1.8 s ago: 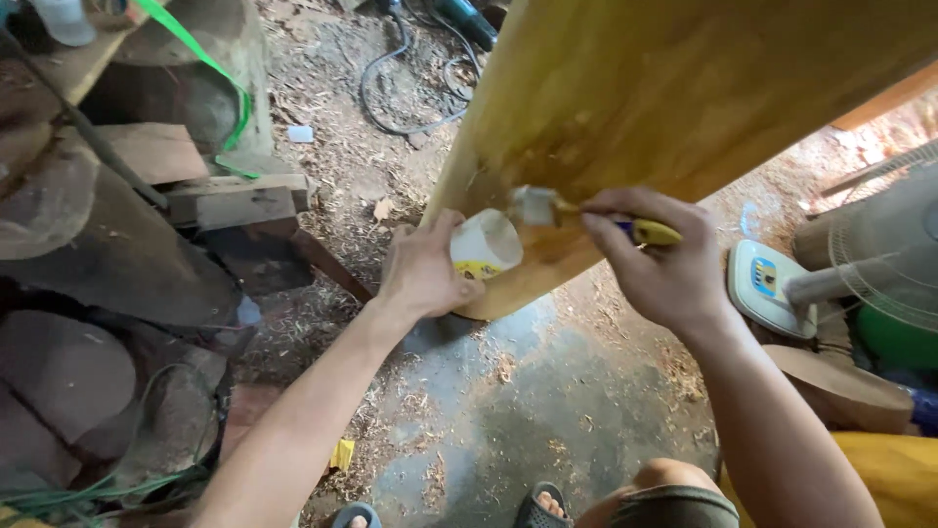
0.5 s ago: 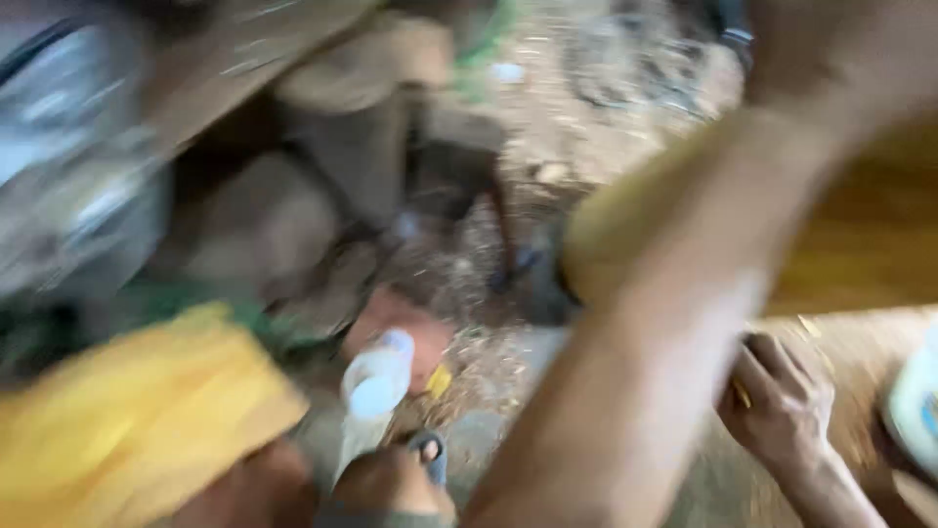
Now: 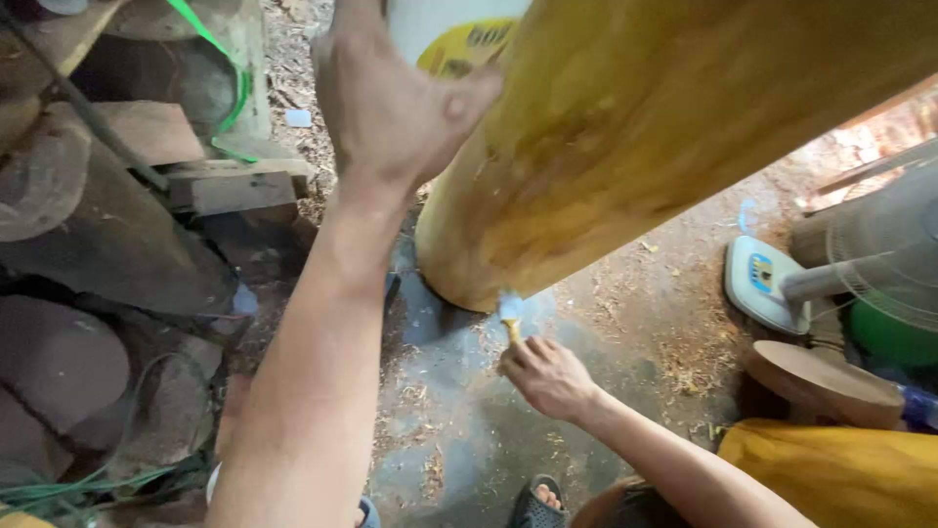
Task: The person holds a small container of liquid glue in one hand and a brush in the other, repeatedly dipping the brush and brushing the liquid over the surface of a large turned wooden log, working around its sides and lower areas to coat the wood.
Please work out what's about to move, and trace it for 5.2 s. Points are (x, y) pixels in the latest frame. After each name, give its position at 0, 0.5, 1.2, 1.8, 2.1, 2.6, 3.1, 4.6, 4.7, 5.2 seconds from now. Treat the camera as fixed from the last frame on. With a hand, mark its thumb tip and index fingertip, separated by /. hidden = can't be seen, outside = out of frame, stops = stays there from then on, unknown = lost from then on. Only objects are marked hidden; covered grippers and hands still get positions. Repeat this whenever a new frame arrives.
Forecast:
translucent plastic glue cup with yellow 502 label: (451, 32) (383, 107) (381, 137) (362, 146) (360, 148) (389, 187) (468, 281) (388, 164) (386, 164) (371, 167)
paintbrush with yellow handle: (514, 333) (552, 253) (478, 250) (496, 168) (466, 266) (457, 310) (510, 290) (479, 287) (493, 268) (631, 201)
left hand: (480, 48)/outside (393, 153)/(343, 75) (383, 181)/(345, 116) (372, 187)/(328, 122) (370, 192)/(328, 126) (385, 223)/(366, 146) (449, 308)/(463, 248) (390, 216)/(354, 135) (389, 216)/(351, 137) (378, 219)/(341, 144)
right hand: (528, 373)/(515, 351) (549, 317)/(533, 290) (471, 311)/(467, 278) (476, 237)/(474, 203) (465, 311)/(456, 284) (467, 332)/(460, 318) (505, 296)/(502, 283) (484, 345)/(478, 317) (501, 328)/(485, 299) (618, 269)/(613, 248)

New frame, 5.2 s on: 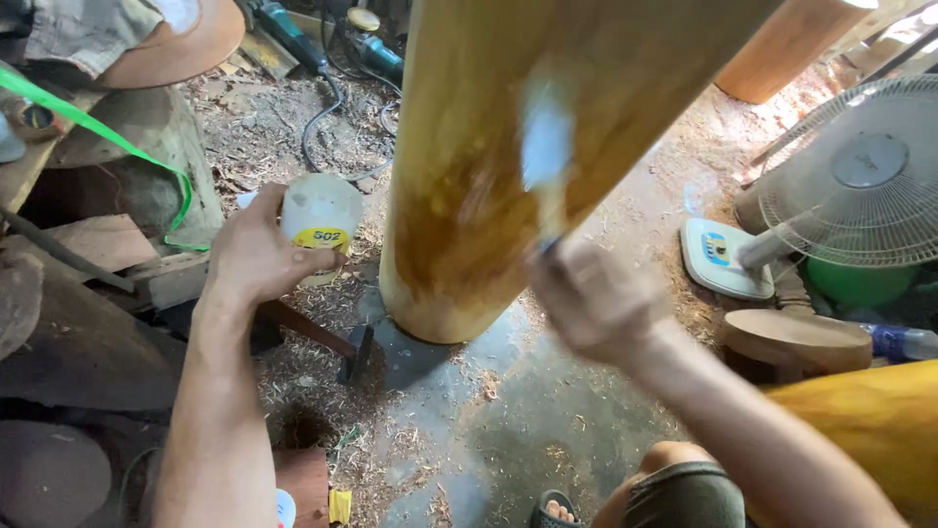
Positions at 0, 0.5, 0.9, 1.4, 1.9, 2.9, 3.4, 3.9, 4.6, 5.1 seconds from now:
translucent plastic glue cup with yellow 502 label: (321, 217) (329, 224) (324, 227) (343, 223) (395, 265) (410, 290) (384, 224) (378, 225) (368, 218) (368, 216)
paintbrush with yellow handle: (550, 205) (712, 136) (605, 215) (634, 232) (483, 339) (451, 283) (461, 271) (498, 252) (469, 241) (431, 279)
left hand: (336, 264)/(291, 202) (342, 265)/(300, 210) (338, 268)/(297, 208) (347, 268)/(310, 201) (387, 308)/(373, 236) (406, 314)/(381, 278) (400, 255)/(344, 221) (385, 255)/(342, 223) (382, 250)/(329, 214) (378, 249)/(334, 213)
right hand: (553, 270)/(543, 252) (707, 174)/(704, 166) (607, 266)/(603, 246) (613, 285)/(603, 277) (490, 354)/(494, 351) (455, 294)/(450, 284) (456, 294)/(454, 292) (503, 273)/(504, 274) (471, 261)/(470, 262) (433, 299)/(426, 295)

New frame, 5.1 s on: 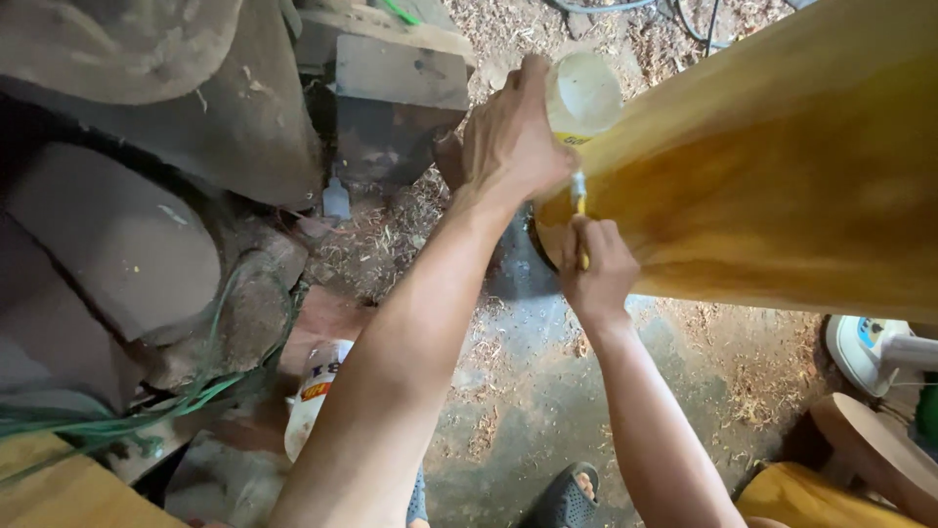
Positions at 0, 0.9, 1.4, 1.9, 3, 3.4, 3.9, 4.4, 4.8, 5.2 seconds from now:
translucent plastic glue cup with yellow 502 label: (582, 98) (632, 104) (658, 104) (627, 122) (538, 281) (551, 296) (542, 231) (538, 165) stops
paintbrush with yellow handle: (580, 214) (552, 248) (595, 258) (586, 278) (606, 324) (612, 335) (726, 363) (702, 356) (626, 322) (557, 305)
left hand: (562, 146)/(543, 67) (608, 154)/(589, 73) (630, 149)/(631, 51) (604, 168)/(599, 85) (507, 297)/(532, 255) (528, 307)/(560, 258) (516, 268)/(523, 207) (518, 210)/(514, 135) (524, 208)/(516, 134) (519, 207)/(512, 127)
right hand: (567, 236)/(565, 229) (547, 276)/(549, 265) (577, 289)/(577, 289) (585, 309)/(585, 299) (606, 327)/(607, 318) (602, 335)/(603, 324) (714, 385)/(718, 385) (675, 377)/(680, 374) (619, 344)/(618, 336) (549, 327)/(547, 317)

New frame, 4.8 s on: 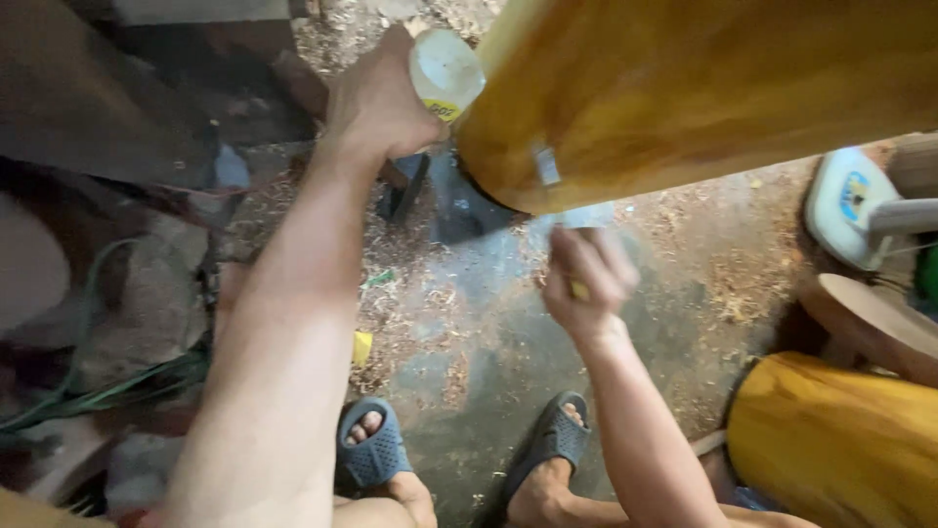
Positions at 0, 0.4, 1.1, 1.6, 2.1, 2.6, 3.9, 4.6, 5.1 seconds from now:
translucent plastic glue cup with yellow 502 label: (446, 75) (439, 75) (439, 76) (440, 70) (451, 64) (454, 56) (421, 117) (470, 292) (531, 247)
paintbrush with yellow handle: (558, 217) (511, 228) (541, 233) (553, 245) (623, 238) (523, 234) (619, 274) (607, 327) (688, 252)
left hand: (435, 127)/(407, 51) (432, 128)/(401, 45) (435, 127)/(406, 47) (438, 123)/(411, 33) (450, 124)/(413, 42) (449, 122)/(413, 34) (414, 162)/(396, 79) (459, 313)/(454, 255) (529, 278)/(513, 229)
right hand: (558, 241)/(551, 233) (508, 251)/(502, 241) (543, 258)/(537, 250) (553, 263)/(548, 262) (646, 265)/(634, 258) (533, 256)/(525, 245) (621, 301)/(612, 297) (613, 352)/(616, 339) (689, 280)/(688, 270)

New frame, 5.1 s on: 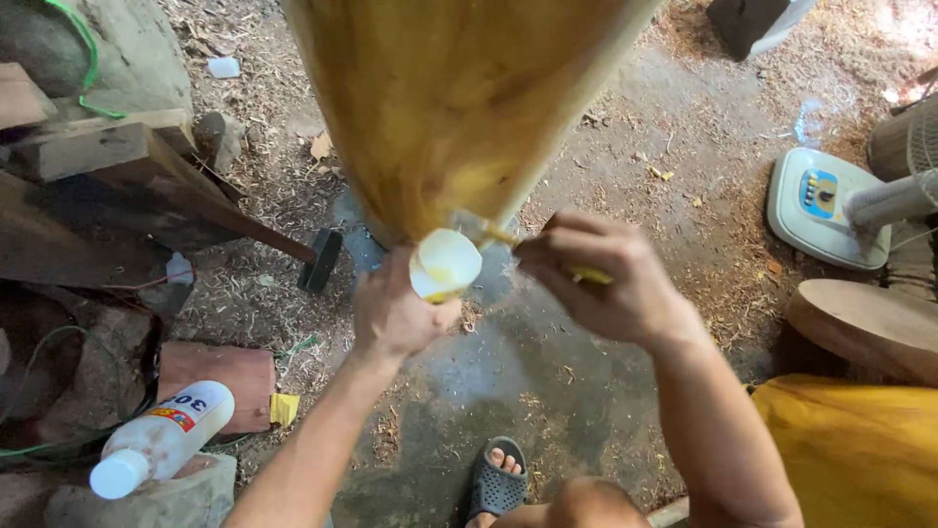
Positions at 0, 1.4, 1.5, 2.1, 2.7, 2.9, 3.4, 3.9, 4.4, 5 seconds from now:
translucent plastic glue cup with yellow 502 label: (444, 265) (326, 276) (324, 273) (328, 282) (329, 279) (324, 276) (326, 283) stops
paintbrush with yellow handle: (516, 245) (478, 219) (566, 177) (500, 250) (476, 302) (524, 224) (456, 291) (451, 288) (439, 276) (519, 258)
left hand: (448, 294)/(424, 253) (355, 291)/(307, 268) (355, 289)/(307, 267) (357, 295)/(309, 268) (358, 298)/(314, 271) (357, 294)/(309, 270) (355, 299)/(313, 272) (351, 296)/(311, 271) (350, 296)/(305, 267) (355, 301)/(311, 273)
right hand: (525, 270)/(519, 262) (488, 258)/(483, 247) (554, 245)/(555, 226) (508, 281)/(508, 276) (483, 324)/(475, 318) (521, 275)/(519, 259) (471, 320)/(455, 308) (465, 315)/(453, 306) (443, 310)/(435, 300) (506, 301)/(506, 293)

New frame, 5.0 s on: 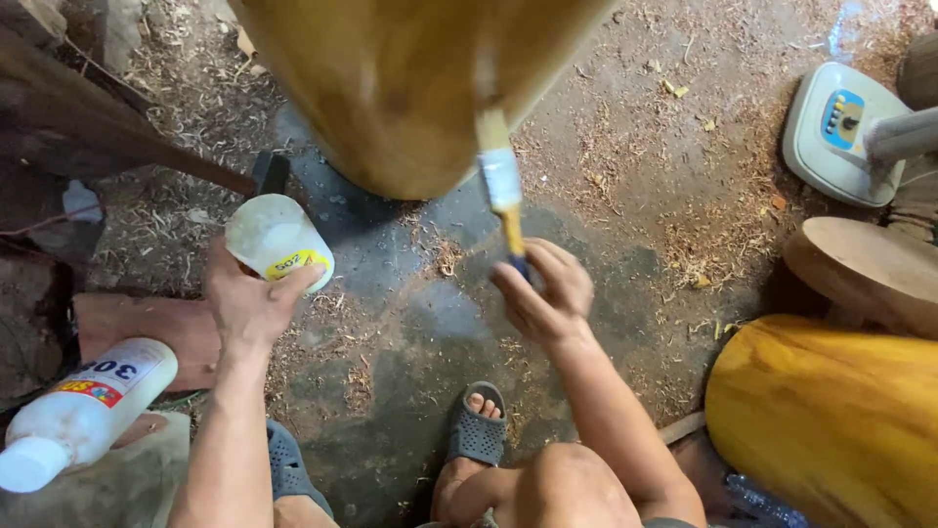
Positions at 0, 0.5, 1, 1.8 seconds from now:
translucent plastic glue cup with yellow 502 label: (278, 243) (387, 277) (556, 183) outside
paintbrush with yellow handle: (510, 223) (531, 276) (711, 159) (699, 188)
left hand: (314, 264)/(259, 229) (398, 305)/(365, 249) (562, 247)/(522, 151) (117, 400)/outside
right hand: (493, 274)/(494, 267) (544, 286)/(549, 275) (738, 107)/(728, 160) (757, 226)/(737, 226)

